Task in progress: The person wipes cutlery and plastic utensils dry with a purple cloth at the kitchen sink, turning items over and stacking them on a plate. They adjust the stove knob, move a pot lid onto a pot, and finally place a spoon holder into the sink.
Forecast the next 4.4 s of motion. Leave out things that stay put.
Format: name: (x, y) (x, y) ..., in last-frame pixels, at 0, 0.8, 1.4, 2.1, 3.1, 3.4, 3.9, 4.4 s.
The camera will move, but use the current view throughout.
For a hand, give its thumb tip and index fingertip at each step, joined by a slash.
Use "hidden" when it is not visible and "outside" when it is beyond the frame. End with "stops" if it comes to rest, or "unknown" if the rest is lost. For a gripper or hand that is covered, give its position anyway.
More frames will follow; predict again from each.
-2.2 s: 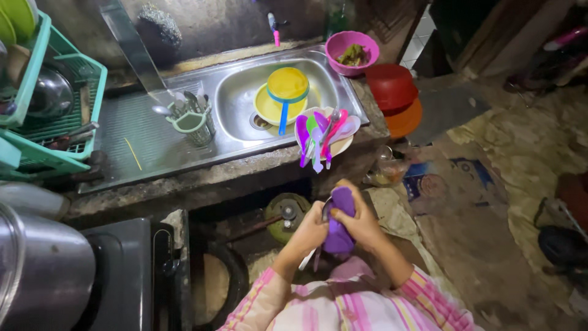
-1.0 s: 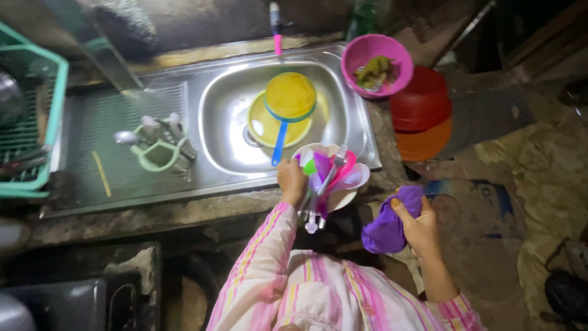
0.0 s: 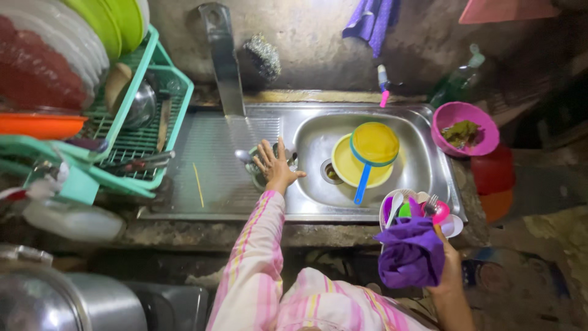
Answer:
purple cloth: (411, 252) (397, 243) (370, 223) (384, 239) (459, 267) (455, 258) (398, 239) (397, 227)
translucent plastic spoon: hidden (270, 147) (363, 192) (338, 182) (382, 216) hidden hidden hidden
metal spoon: hidden hidden hidden hidden hidden hidden (288, 155) (322, 145)
left hand: (306, 174)/(278, 137) (272, 143)/(275, 136) (364, 180)/(368, 177) (342, 177)/(350, 183) (388, 218)/(382, 214) (387, 209)/(384, 206) (301, 167)/(291, 157) (310, 155)/(311, 143)
right hand: (439, 226)/(419, 222) (417, 215)/(399, 215) (365, 209)/(364, 204) (386, 218)/(386, 213) (461, 249)/(472, 248) (455, 239)/(463, 236) (397, 221)/(402, 214) (400, 211)/(404, 206)

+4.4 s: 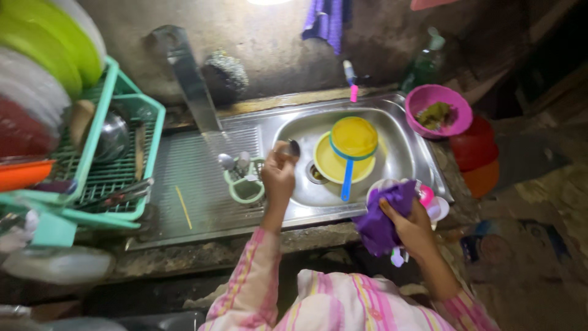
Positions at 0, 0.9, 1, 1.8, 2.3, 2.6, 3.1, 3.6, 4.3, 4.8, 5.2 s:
purple cloth: (383, 219) (377, 235) (379, 235) (454, 258) (427, 238) (399, 231) (395, 234) (360, 214) (371, 238) (424, 253) (449, 265)
metal spoon: (290, 153) (350, 202) (386, 209) (378, 197) (385, 199) (385, 199) (385, 199) (385, 199) (385, 199) (385, 199) hidden
white plastic fork: (264, 177) (264, 177) (264, 177) (264, 177) (264, 177) (280, 181) (311, 188) (346, 196) (358, 191) (392, 230) (382, 200)
left hand: (289, 161)/(288, 148) (346, 209)/(356, 201) (351, 231)/(363, 225) (367, 209)/(371, 200) (343, 194)/(343, 187) (260, 175)/(256, 169) (255, 164)/(253, 167) (344, 197)/(346, 195) (341, 184)/(345, 185) (371, 231)/(376, 231) (376, 219)/(370, 198)
right hand: (384, 203)/(388, 196) (379, 213)/(374, 214) (387, 215)/(381, 213) (484, 238)/(473, 236) (444, 211)/(438, 208) (412, 202)/(408, 196) (407, 206)/(401, 201) (352, 209)/(354, 213) (361, 223)/(361, 223) (436, 225)/(432, 224) (463, 243)/(460, 242)

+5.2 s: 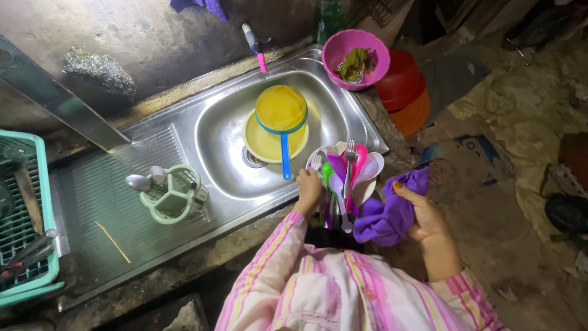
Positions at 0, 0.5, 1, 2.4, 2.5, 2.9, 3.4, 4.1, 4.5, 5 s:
purple cloth: (390, 211) (383, 205) (336, 206) (329, 206) (325, 204) (284, 195) (309, 205) (322, 187) (344, 186) (365, 184)
metal spoon: (138, 182) (138, 182) (138, 182) (123, 175) (108, 177) (220, 199) (283, 180) (303, 193) (313, 192) (344, 180)
translucent plastic spoon: (158, 174) (158, 174) (158, 174) (131, 176) (115, 178) (226, 203) (280, 182) (302, 198) (308, 196) (310, 198)
left hand: (321, 183)/(311, 164) (307, 176)/(298, 158) (211, 183)/(203, 173) (140, 162)/(133, 166) (127, 162)/(119, 165) (242, 193)/(238, 186) (298, 187)/(299, 182) (311, 203)/(313, 200) (318, 216)/(319, 208) (321, 221)/(320, 210)
right hand: (398, 187)/(395, 187) (383, 178)/(380, 175) (332, 180)/(329, 176) (324, 182)/(323, 181) (319, 181)/(317, 179) (274, 198)/(275, 196) (295, 205)/(296, 194) (312, 188)/(312, 178) (342, 168)/(343, 169) (367, 166)/(362, 167)

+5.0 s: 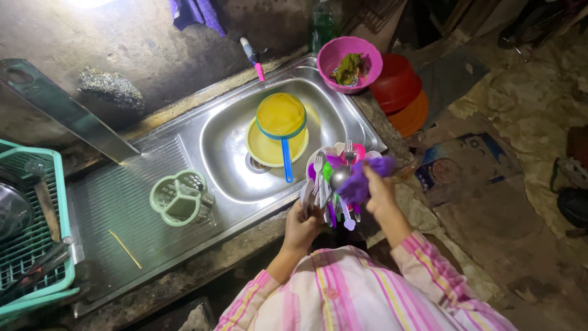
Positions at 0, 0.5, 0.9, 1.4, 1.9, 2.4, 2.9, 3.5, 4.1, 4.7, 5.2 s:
purple cloth: (362, 181) (344, 213) (361, 222) (361, 214) (350, 206) (380, 184) (367, 213) (355, 197) (373, 188) (361, 217) (354, 239)
metal spoon: (340, 177) (346, 166) (372, 185) hidden hidden hidden hidden hidden hidden hidden hidden
translucent plastic spoon: (307, 195) (321, 194) (318, 196) (323, 195) (336, 195) (329, 190) (332, 198) (340, 198) (345, 194) (345, 200) (335, 181)
left hand: (319, 218)/(318, 207) (326, 214)/(330, 208) (325, 208)/(327, 206) (327, 211)/(332, 214) (335, 210)/(337, 216) (336, 209)/(338, 213) (334, 215)/(335, 211) (337, 214)/(344, 219) (338, 213)/(347, 209) (342, 218)/(352, 211) (333, 204)/(335, 198)
right hand: (362, 164)/(358, 165) (335, 204)/(336, 201) (359, 211)/(365, 218) (355, 191)/(356, 193) (337, 202)/(336, 199) (380, 168)/(386, 166) (366, 193)/(368, 195) (346, 191)/(350, 181) (365, 175)/(367, 173) (355, 198)/(354, 192) (332, 225)/(328, 220)

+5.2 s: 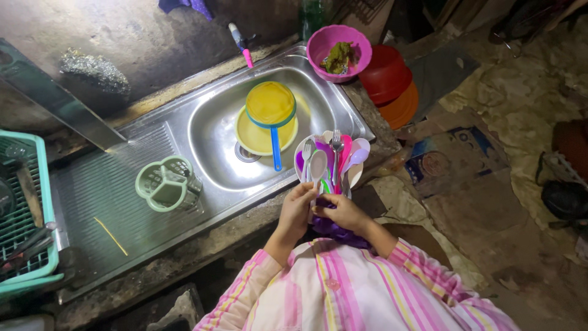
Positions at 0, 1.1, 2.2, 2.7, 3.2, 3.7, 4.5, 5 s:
purple cloth: (336, 225) (373, 186) (316, 219) (316, 201) (315, 184) (322, 199) (299, 188) (401, 203)
pale green cutlery holder: (166, 184) (166, 184) (227, 203) (230, 201) (203, 194) (167, 196) stops
wooden-handled utensil: hidden hidden (265, 209) (260, 209) (265, 173) (272, 169) (294, 196) (326, 175)
left hand: (316, 190)/(319, 185) (240, 184)/(228, 178) (251, 228)/(250, 218) (255, 226)/(254, 217) (230, 216)/(229, 207) (247, 183)/(229, 175) (295, 210)/(294, 205) (335, 188)/(344, 185)
right hand: (315, 211)/(312, 207) (345, 170)/(356, 173) (302, 218)/(289, 199) (261, 222)/(254, 208) (311, 156)/(304, 156) (321, 170)/(312, 175) (294, 185)/(298, 172) (418, 180)/(405, 180)

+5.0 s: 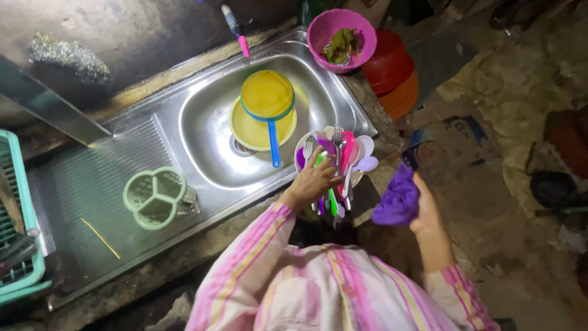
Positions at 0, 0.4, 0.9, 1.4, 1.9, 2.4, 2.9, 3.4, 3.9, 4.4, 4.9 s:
purple cloth: (398, 198) (389, 215) (356, 203) (360, 197) (319, 230) outside outside outside outside outside outside
white plate of utensils: (331, 160) (331, 160) (325, 161) (317, 171) (250, 260) outside outside outside outside stops
wooden-handled utensil: (323, 170) (279, 301) outside stops
left hand: (332, 183)/(341, 180) (320, 182)/(330, 172) (294, 185)/(286, 180) (299, 197)/(296, 193) (249, 280)/(250, 273) outside outside outside outside outside outside
right hand: (416, 175)/(402, 174) (396, 184)/(378, 192) (339, 185)/(334, 188) (344, 180)/(339, 180) (299, 221)/(290, 223) outside outside outside outside outside outside

